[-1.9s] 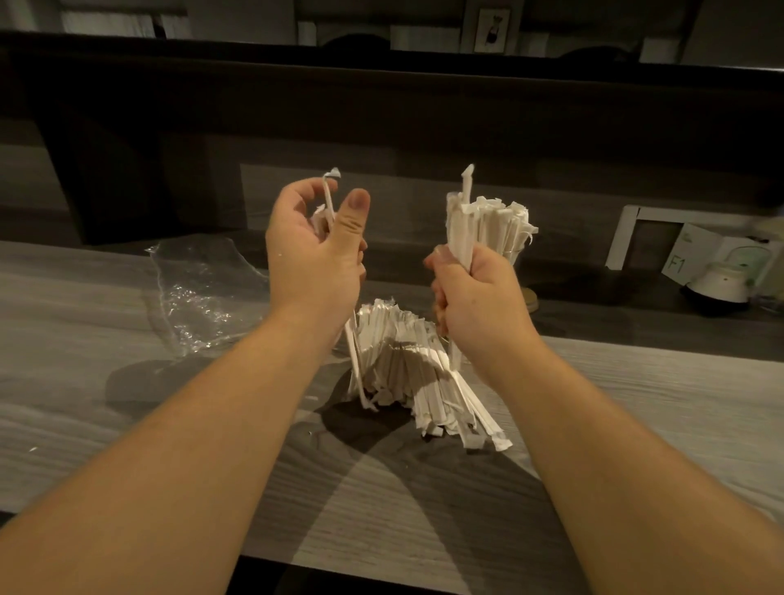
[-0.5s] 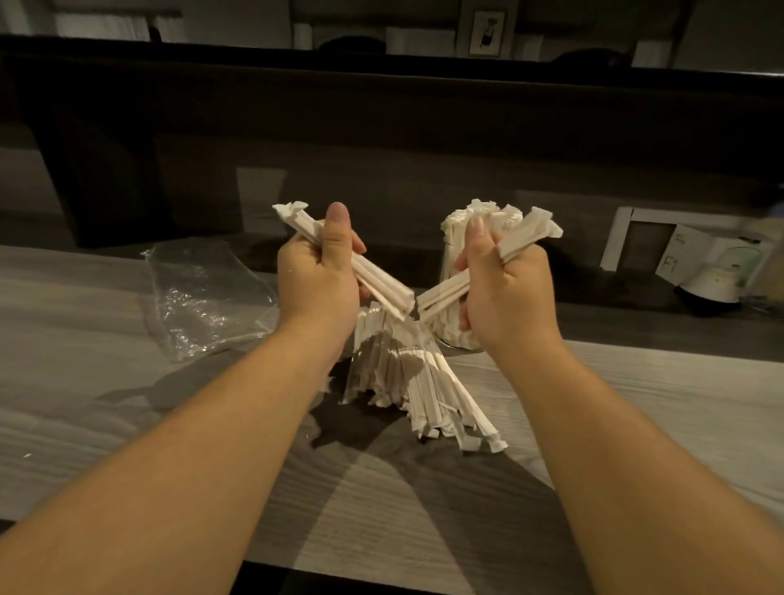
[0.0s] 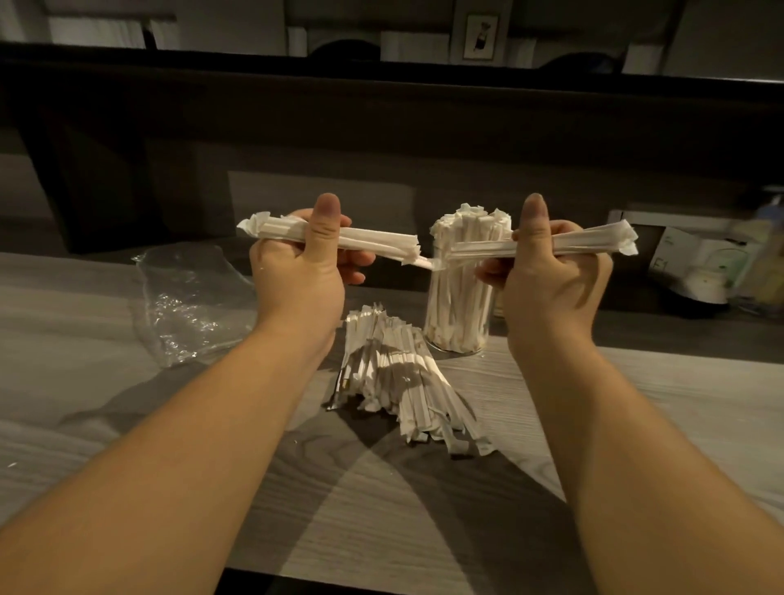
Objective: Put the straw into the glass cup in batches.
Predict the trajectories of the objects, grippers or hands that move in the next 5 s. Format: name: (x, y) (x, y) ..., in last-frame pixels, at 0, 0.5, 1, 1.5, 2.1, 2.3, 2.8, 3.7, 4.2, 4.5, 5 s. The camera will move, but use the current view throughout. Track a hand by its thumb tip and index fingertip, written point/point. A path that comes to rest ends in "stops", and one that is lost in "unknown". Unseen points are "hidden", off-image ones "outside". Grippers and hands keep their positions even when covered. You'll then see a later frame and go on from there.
bunch of paper-wrapped straws: (333, 238) (353, 234) (385, 226) (431, 195) (457, 217) (454, 231) (454, 251) hidden hidden hidden hidden
bunch of paper-wrapped straws: (539, 245) (542, 241) (535, 239) (531, 214) (503, 215) (490, 234) (476, 260) hidden hidden hidden hidden
left hand: (323, 190)/(342, 222) (343, 197)/(361, 222) (398, 189)/(402, 213) (462, 167)/(442, 187) (476, 202)/(467, 215) (464, 203)/(468, 225) (454, 203)/(470, 228) (422, 237)/(443, 222) (364, 321)/(366, 323) (375, 338)/(363, 324) (373, 342)/(343, 357)
right hand: (539, 191)/(522, 231) (536, 189)/(530, 226) (513, 197)/(512, 226) (508, 207)/(501, 222) (490, 215)/(487, 232) (481, 229)/(475, 248) (484, 221)/(476, 228) (483, 238)/(494, 216) (399, 304)/(390, 288) (396, 327)/(393, 309) (374, 354)/(415, 363)

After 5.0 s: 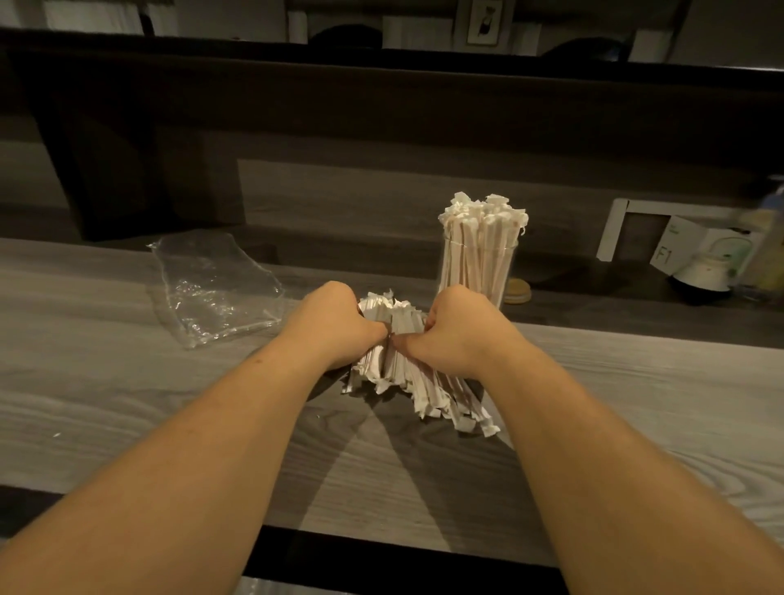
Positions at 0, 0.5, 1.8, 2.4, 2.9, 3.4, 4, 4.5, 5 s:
bunch of paper-wrapped straws: (364, 343) (361, 335) (378, 284) (344, 256) (335, 253) (365, 240) (426, 179) (437, 185) (463, 176)
bunch of paper-wrapped straws: (429, 366) (427, 366) (427, 295) (438, 271) (454, 272) (520, 237) (597, 209) (555, 206) (533, 189)
left hand: (386, 325)/(357, 340) (370, 317)/(362, 335) (392, 278)/(394, 264) (355, 230)/(366, 252) (345, 227)/(370, 260) (378, 219)/(400, 242) (443, 153)/(461, 180) (459, 171)/(464, 200) (478, 174)/(479, 202)
right hand: (388, 336)/(429, 345) (410, 333)/(424, 339) (401, 266)/(395, 273) (424, 240)/(413, 247) (438, 225)/(430, 265) (510, 189)/(493, 233) (585, 159)/(570, 205) (526, 169)/(523, 214) (508, 166)/(500, 211)

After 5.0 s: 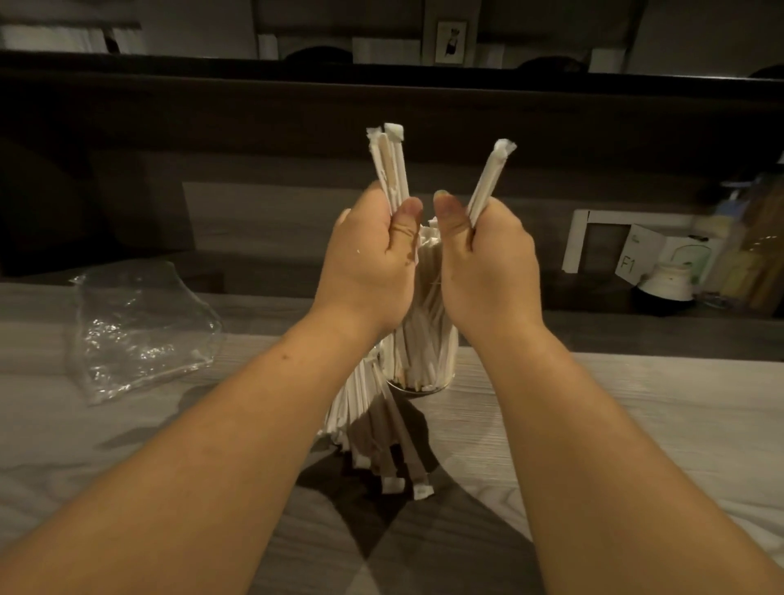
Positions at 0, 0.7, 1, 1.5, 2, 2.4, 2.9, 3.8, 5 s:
bunch of paper-wrapped straws: (397, 196) (399, 245) (403, 253) (401, 284) (407, 294) hidden hidden hidden hidden
bunch of paper-wrapped straws: (474, 209) (448, 242) (446, 253) (433, 277) (431, 294) hidden hidden hidden hidden
bunch of paper-wrapped straws: hidden hidden hidden hidden hidden hidden hidden (313, 378) (305, 363)
bunch of paper-wrapped straws: hidden hidden hidden hidden hidden hidden hidden (385, 405) (389, 420)
left hand: (412, 194)/(417, 225) (410, 233)/(418, 224) (412, 239)/(419, 225) (409, 240)/(410, 211) (403, 252)/(419, 221) (397, 262)/(401, 213) (318, 302)/(326, 290) (333, 359)/(323, 358) (319, 351)/(322, 335)
right hand: (444, 184)/(442, 232) (440, 217)/(437, 256) (446, 219)/(440, 262) (446, 224)/(437, 233) (432, 241)/(428, 229) (437, 243)/(451, 201) (392, 262)/(396, 254) (362, 368)/(383, 375) (363, 393)/(378, 389)

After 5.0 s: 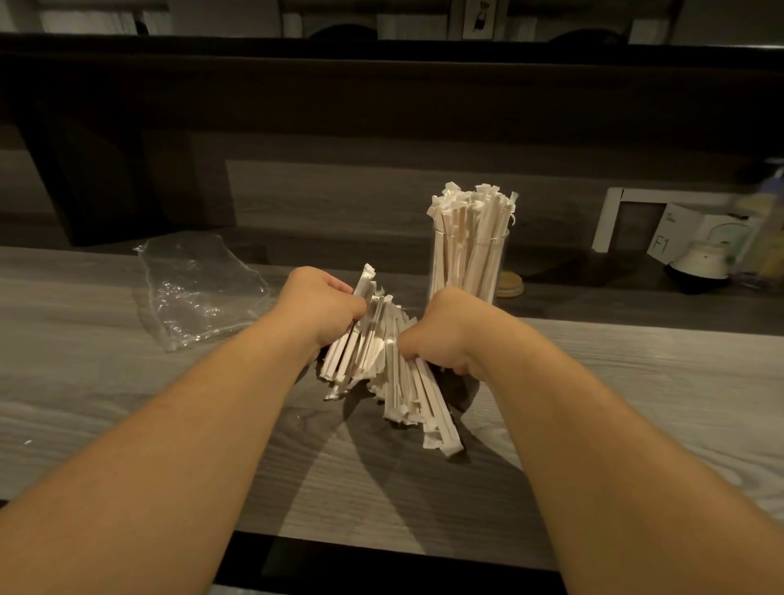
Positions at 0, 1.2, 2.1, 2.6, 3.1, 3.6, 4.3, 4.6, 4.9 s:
bunch of paper-wrapped straws: (348, 324) (344, 276) (342, 257) (336, 252) (345, 230) (378, 210) (423, 188) (437, 166) (451, 176)
bunch of paper-wrapped straws: (426, 374) (404, 314) (440, 270) (444, 266) (486, 234) (549, 218) (557, 209) (538, 197) (512, 187)
left hand: (361, 313)/(363, 299) (356, 251)/(369, 265) (357, 225)/(367, 234) (331, 207)/(357, 245) (339, 190)/(364, 221) (373, 167)/(398, 198) (430, 147)/(444, 185) (453, 131)/(453, 170) (477, 160)/(459, 172)
right hand: (403, 350)/(416, 347) (391, 286)/(390, 307) (408, 241)/(405, 258) (445, 200)/(429, 255) (501, 182)/(477, 221) (577, 152)/(549, 207) (557, 152)/(547, 207) (524, 148)/(514, 209) (496, 171)/(495, 200)

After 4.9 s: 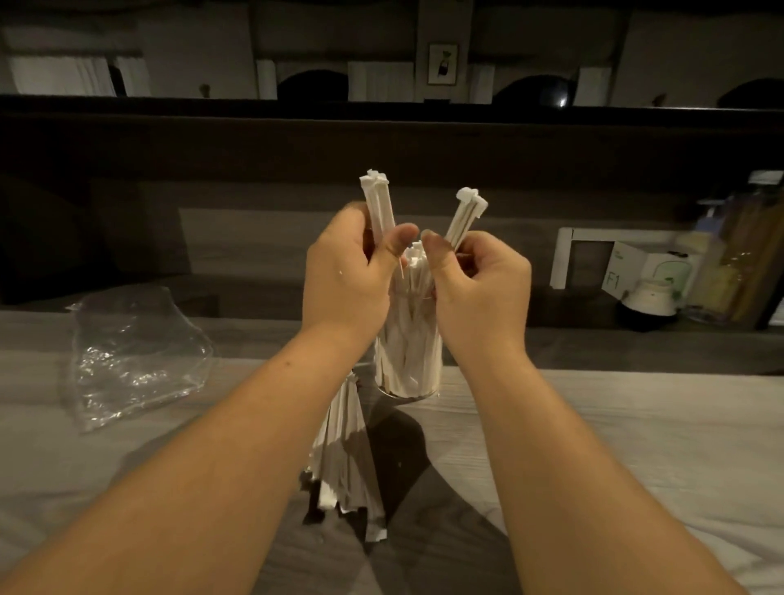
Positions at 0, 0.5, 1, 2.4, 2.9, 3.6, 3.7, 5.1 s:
bunch of paper-wrapped straws: (386, 236) (392, 263) (399, 280) (398, 312) hidden hidden hidden hidden
bunch of paper-wrapped straws: (447, 245) (439, 262) (422, 273) (416, 312) hidden hidden hidden hidden
bunch of paper-wrapped straws: hidden hidden hidden hidden hidden (303, 408) (303, 408) (291, 371)
bunch of paper-wrapped straws: hidden hidden hidden hidden hidden (356, 430) (355, 429) (347, 396)
left hand: (410, 221)/(395, 231) (391, 247)/(397, 258) (403, 267)/(399, 267) (396, 267)/(405, 257) (330, 298)/(343, 305) (318, 364)/(314, 367) (323, 369)/(314, 374) (307, 355)/(316, 349)
right hand: (431, 231)/(432, 259) (426, 244)/(430, 263) (412, 253)/(410, 272) (420, 257)/(413, 258) (367, 287)/(376, 288) (340, 381)/(350, 394) (338, 385)/(352, 396) (337, 356)/(342, 377)

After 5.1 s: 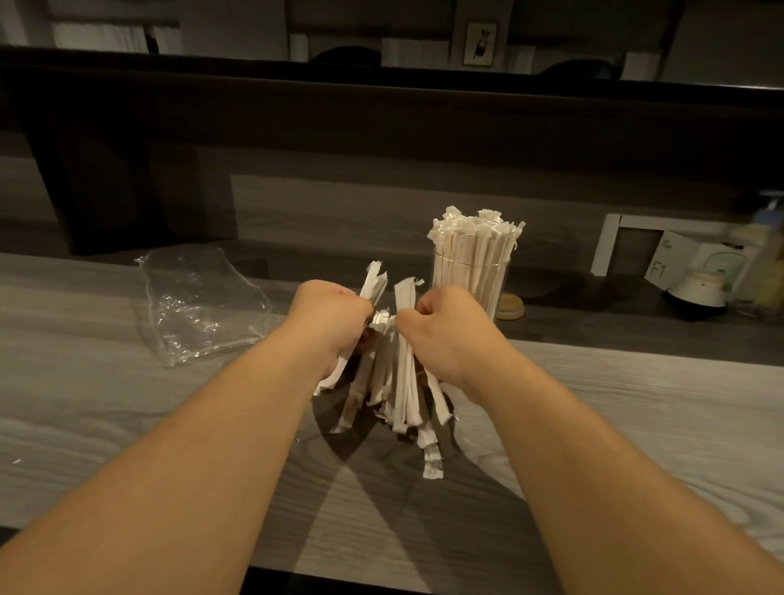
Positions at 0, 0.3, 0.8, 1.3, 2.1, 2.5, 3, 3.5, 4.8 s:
bunch of paper-wrapped straws: (349, 329) (348, 309) (350, 276) (347, 262) (367, 239) (375, 239) (387, 223) (426, 193) (452, 220)
bunch of paper-wrapped straws: (409, 352) (412, 328) (442, 308) (483, 287) (554, 241) (543, 242) (543, 233) (536, 225) (484, 223)
left hand: (366, 315)/(372, 311) (365, 290)/(375, 284) (366, 233)/(372, 258) (327, 213)/(365, 252) (346, 212)/(380, 231) (362, 213)/(395, 233) (384, 194)/(405, 214) (438, 187)/(436, 193) (444, 216)/(453, 207)
right hand: (400, 315)/(406, 333) (399, 294)/(395, 290) (408, 256)/(409, 288) (488, 211)/(459, 279) (622, 175)/(548, 226) (543, 181)/(534, 223) (517, 190)/(531, 210) (501, 204)/(525, 205) (467, 219)/(469, 233)

